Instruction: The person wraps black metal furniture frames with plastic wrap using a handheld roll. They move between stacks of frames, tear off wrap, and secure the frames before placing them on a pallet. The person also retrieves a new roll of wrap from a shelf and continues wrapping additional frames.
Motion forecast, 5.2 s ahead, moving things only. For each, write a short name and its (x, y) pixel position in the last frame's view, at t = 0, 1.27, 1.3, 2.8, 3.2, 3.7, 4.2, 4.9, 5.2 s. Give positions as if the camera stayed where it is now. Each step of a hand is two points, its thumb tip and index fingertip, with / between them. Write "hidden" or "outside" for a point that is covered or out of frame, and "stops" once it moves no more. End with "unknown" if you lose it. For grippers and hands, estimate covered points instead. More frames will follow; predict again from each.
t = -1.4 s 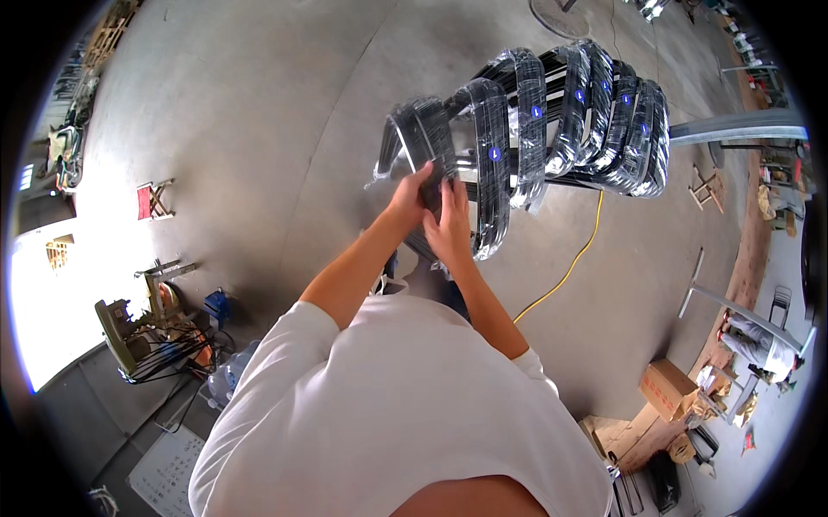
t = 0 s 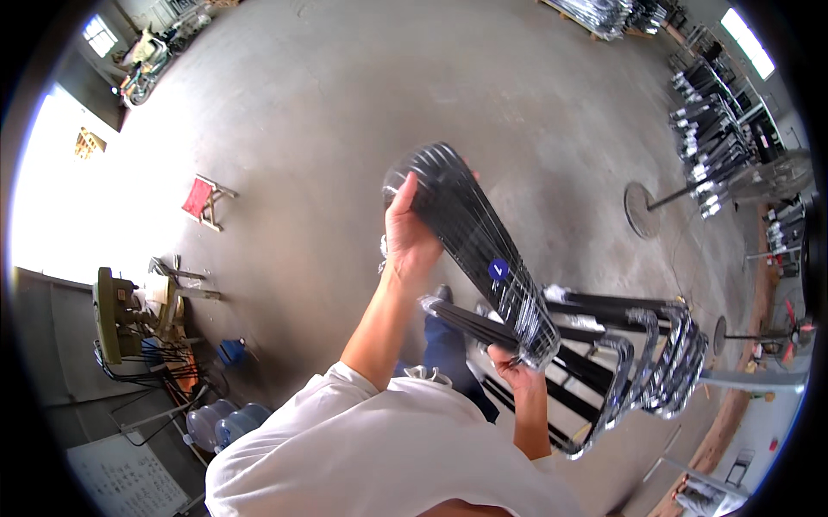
plastic-wrapped bundle of black U-shaped frames: (476, 239) outside outside outside outside outside outside stops
left hand: (409, 171)/(451, 159) outside outside outside outside outside outside stops
right hand: (520, 328)/(510, 332) outside outside outside outside outside outside outside outside

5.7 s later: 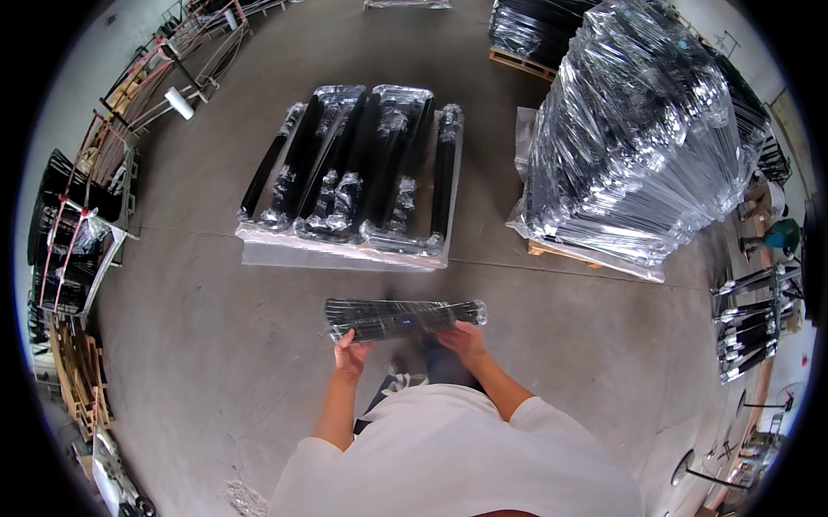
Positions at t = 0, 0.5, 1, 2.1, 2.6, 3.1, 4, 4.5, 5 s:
plastic-wrapped bundle of black U-shaped frames: (404, 318) (404, 318) (405, 319) (405, 315) (392, 318) (348, 352) (312, 422) (311, 407) (326, 422)
left hand: (351, 332)/(356, 321) (351, 332)/(356, 319) (355, 332)/(360, 320) (350, 323)/(357, 312) (334, 333)/(339, 321) (326, 387)/(320, 380) (319, 462)/(317, 448) (320, 439)/(317, 434) (335, 443)/(330, 436)
right hand: (457, 323)/(447, 321) (456, 322)/(447, 321) (458, 320)/(450, 320) (461, 315)/(452, 312) (444, 309)/(435, 306) (385, 294)/(372, 299) (324, 2)/(329, 3) (317, 337)/(297, 327) (334, 390)/(302, 400)

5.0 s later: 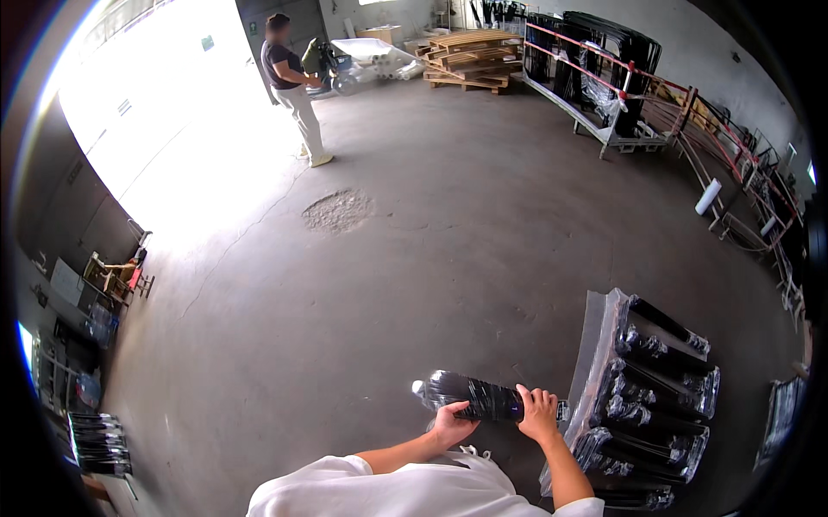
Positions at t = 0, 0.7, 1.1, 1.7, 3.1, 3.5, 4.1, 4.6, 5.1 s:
plastic-wrapped bundle of black U-shaped frames: (492, 401) (551, 276) (620, 191) (697, 158) (797, 267) hidden hidden hidden hidden
left hand: (467, 403)/(473, 399) (498, 245)/(512, 240) (587, 169)/(590, 160) (680, 139)/(681, 137) (794, 254)/(797, 262) unknown
right hand: (521, 417)/(522, 387) (564, 292)/(564, 272) (628, 207)/(630, 188) (699, 170)/(706, 163) (795, 276)/(800, 276) unknown

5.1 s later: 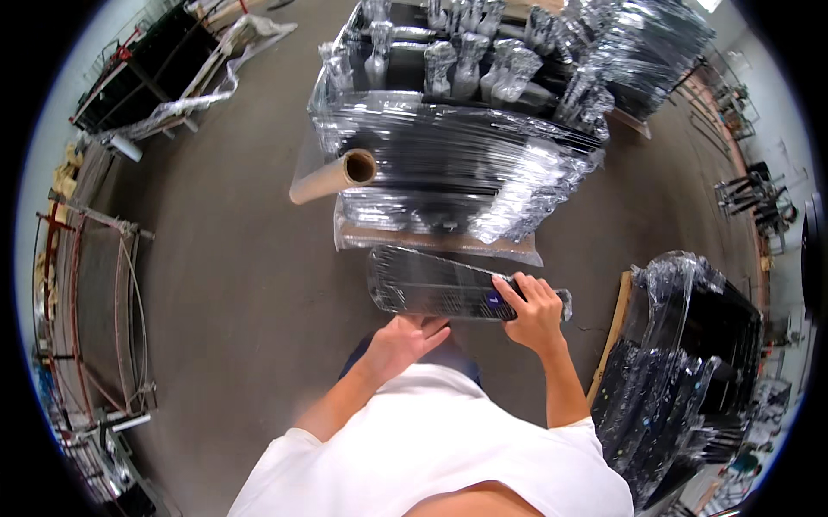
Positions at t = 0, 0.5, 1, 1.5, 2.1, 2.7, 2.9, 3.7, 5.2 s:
plastic-wrapped bundle of black U-shaped frames: (459, 290) (463, 190) (430, 154) (378, 236) hidden hidden hidden hidden hidden
left hand: (412, 324)/(432, 294) (438, 202)/(446, 194) (416, 157)/(421, 152) (320, 345)/(320, 332) (248, 488)/(248, 479) outside outside outside unknown
right hand: (515, 311)/(498, 279) (502, 202)/(483, 179) (477, 160)/(465, 144) (371, 208)/(363, 193) (228, 397)/(222, 391) outside outside outside unknown

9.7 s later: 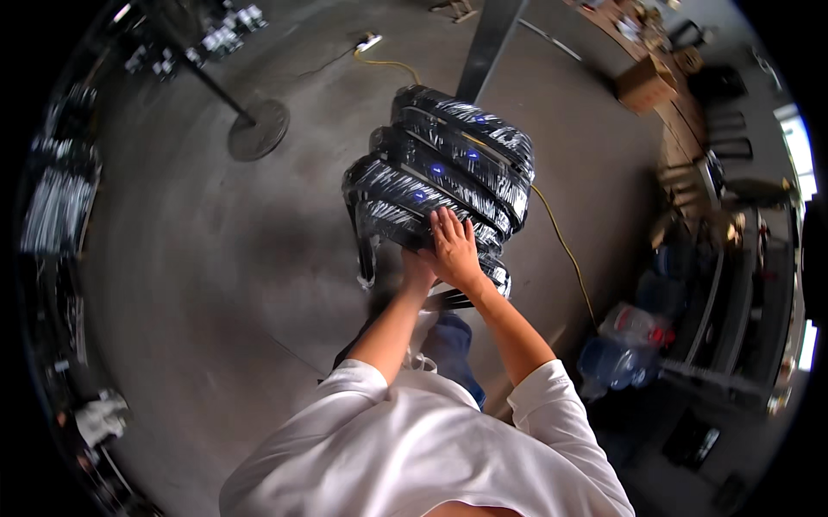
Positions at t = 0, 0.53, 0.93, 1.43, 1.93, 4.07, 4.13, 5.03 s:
plastic-wrapped bundle of black U-shaped frames: (417, 233) (407, 302) (376, 342) (259, 438) (186, 474) (100, 450) (100, 449) (78, 423)
plastic-wrapped bundle of black U-shaped frames: (427, 200) (399, 258) (360, 316) (219, 353) (111, 350) (64, 386) (63, 385) (57, 380)
left hand: (418, 233)/(434, 215) (370, 292)/(390, 272) (368, 342)/(368, 337) (226, 445)/(232, 433) (171, 476)/(174, 474) (91, 450)/(95, 448) (91, 449)/(94, 447) (72, 422)/(75, 421)
right hand: (422, 253)/(436, 212) (413, 268)/(412, 247) (386, 333)/(377, 323) (236, 380)/(245, 367) (112, 363)/(119, 356) (63, 385)/(65, 381) (62, 384)/(64, 380) (57, 379)/(58, 378)

